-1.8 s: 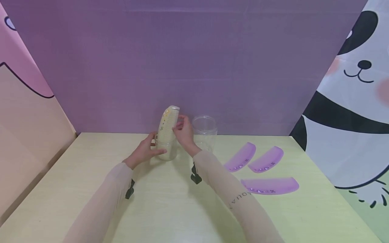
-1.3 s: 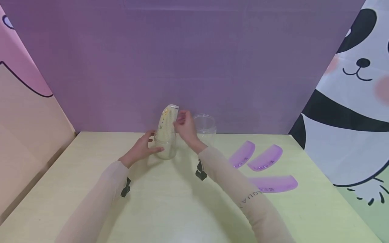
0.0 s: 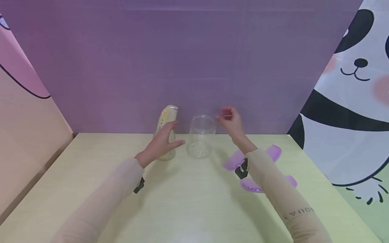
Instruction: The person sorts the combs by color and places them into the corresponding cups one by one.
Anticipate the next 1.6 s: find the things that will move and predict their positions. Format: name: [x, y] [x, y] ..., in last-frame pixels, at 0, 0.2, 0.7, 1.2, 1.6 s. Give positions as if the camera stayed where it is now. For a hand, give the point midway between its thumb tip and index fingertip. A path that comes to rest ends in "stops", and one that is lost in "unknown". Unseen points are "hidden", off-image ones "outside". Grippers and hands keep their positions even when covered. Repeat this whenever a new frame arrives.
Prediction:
left hand: [190, 131] [194, 133] [198, 133] [200, 132] [203, 132]
right hand: [226, 114] [233, 119] [249, 133] [255, 140] [255, 143]

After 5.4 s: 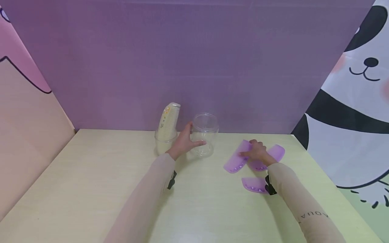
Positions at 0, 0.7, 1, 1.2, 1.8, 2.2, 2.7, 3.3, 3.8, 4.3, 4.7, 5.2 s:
purple comb: [238, 157] [236, 157] [236, 157] [236, 157] [236, 156] [235, 156] [237, 154] [240, 148] [241, 137] [242, 120] [243, 104] [240, 90]
right hand: [251, 147] [245, 146] [244, 146] [244, 146] [244, 146] [246, 144] [249, 141] [251, 135] [252, 124] [255, 109] [257, 93] [255, 78]

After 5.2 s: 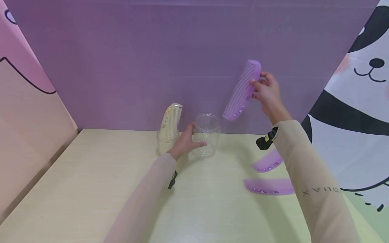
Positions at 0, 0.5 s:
purple comb: [243, 90] [226, 93]
right hand: [257, 79] [240, 82]

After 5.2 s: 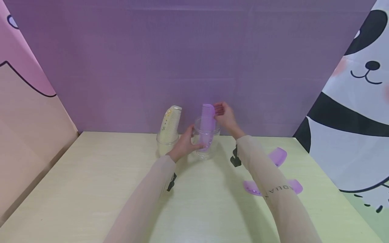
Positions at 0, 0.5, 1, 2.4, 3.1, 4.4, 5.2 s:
purple comb: [277, 157] [277, 157] [277, 157] [277, 157] [269, 161] stops
right hand: [222, 112] [233, 113] [250, 125] [285, 150] [284, 152] [280, 152] [279, 152]

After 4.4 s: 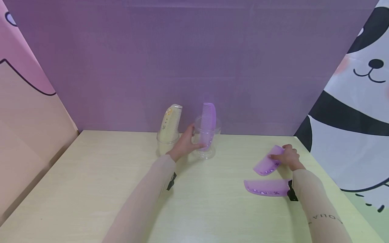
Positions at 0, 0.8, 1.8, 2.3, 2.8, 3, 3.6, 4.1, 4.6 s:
purple comb: [269, 161] [272, 161] [274, 161] [273, 156] [270, 143] [267, 138] [264, 124] [258, 111] [248, 98]
right hand: [281, 151] [280, 151] [282, 149] [282, 142] [279, 131] [278, 126] [274, 112] [271, 101] [262, 90]

